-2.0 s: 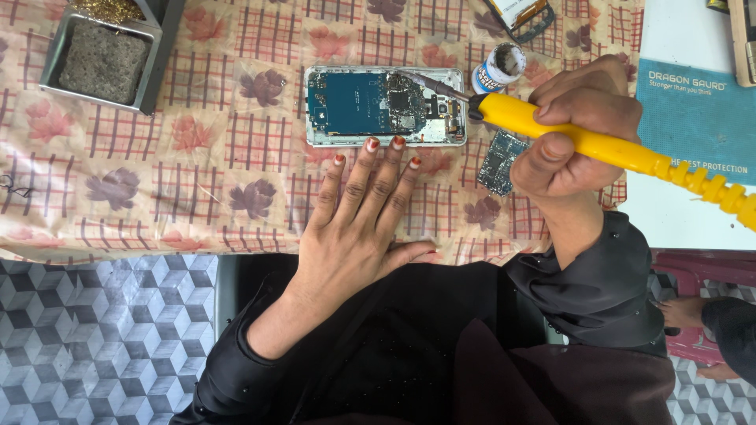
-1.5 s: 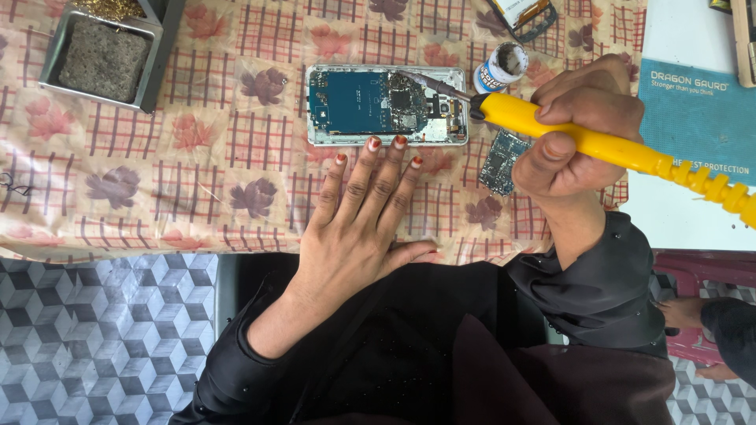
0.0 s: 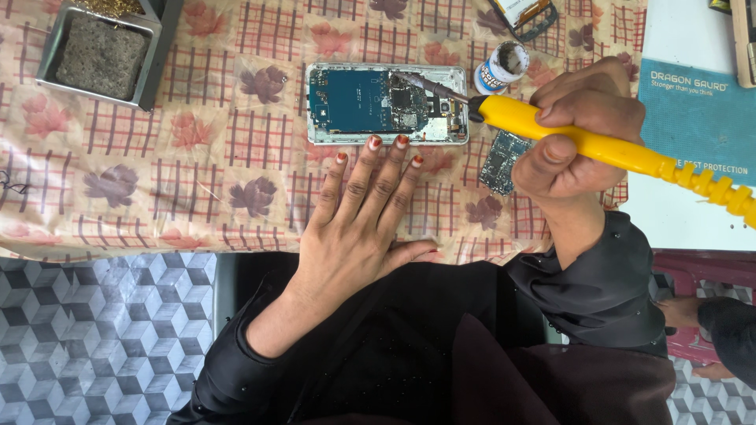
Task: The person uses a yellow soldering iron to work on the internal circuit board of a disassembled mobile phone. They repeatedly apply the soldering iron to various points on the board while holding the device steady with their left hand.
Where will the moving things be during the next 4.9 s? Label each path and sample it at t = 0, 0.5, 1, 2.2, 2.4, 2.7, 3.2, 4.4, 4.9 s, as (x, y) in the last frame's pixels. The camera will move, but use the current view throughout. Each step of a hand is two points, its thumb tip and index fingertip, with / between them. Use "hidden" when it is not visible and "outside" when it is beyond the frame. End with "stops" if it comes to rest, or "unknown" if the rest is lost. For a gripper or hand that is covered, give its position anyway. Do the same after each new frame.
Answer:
yellow soldering iron: (568, 137) (573, 138) (579, 137) (577, 138) (576, 138) (575, 138) (575, 134) (582, 141) (584, 135)
right hand: (543, 152)/(554, 106) (554, 149)/(566, 105) (562, 146)/(575, 101) (561, 144)/(574, 104) (559, 145)/(571, 104) (561, 145)/(567, 103) (560, 144)/(563, 102) (570, 152)/(578, 107) (570, 145)/(578, 101)

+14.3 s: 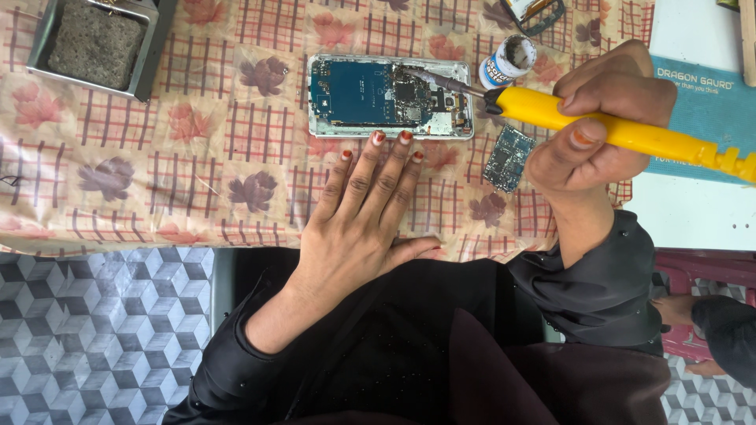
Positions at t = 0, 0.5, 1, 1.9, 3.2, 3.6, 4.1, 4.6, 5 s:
yellow soldering iron: (589, 125) (591, 123) (591, 125) (592, 123) (594, 123) (598, 126) (604, 125) (605, 122) (619, 123)
right hand: (578, 134)/(584, 91) (581, 130)/(586, 91) (578, 132)/(586, 93) (581, 130)/(586, 91) (584, 130)/(588, 91) (586, 136)/(591, 94) (590, 141)/(597, 94) (589, 134)/(598, 92) (607, 130)/(614, 92)

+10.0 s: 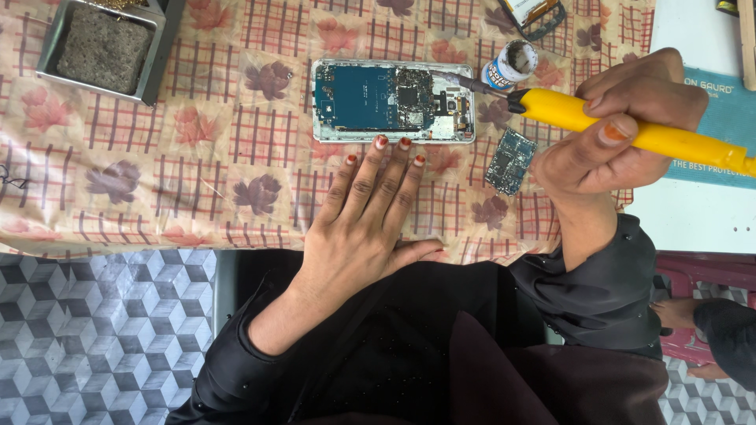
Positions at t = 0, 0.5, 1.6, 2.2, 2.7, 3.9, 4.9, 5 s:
yellow soldering iron: (619, 126) (616, 125) (601, 152) (623, 152) (609, 155) (601, 149) stops
right hand: (608, 131)/(613, 94) (607, 131)/(612, 94) (588, 150)/(594, 118) (614, 153)/(615, 120) (586, 156)/(590, 119) (574, 152)/(584, 116) (579, 154)/(587, 115) (582, 154)/(589, 116)

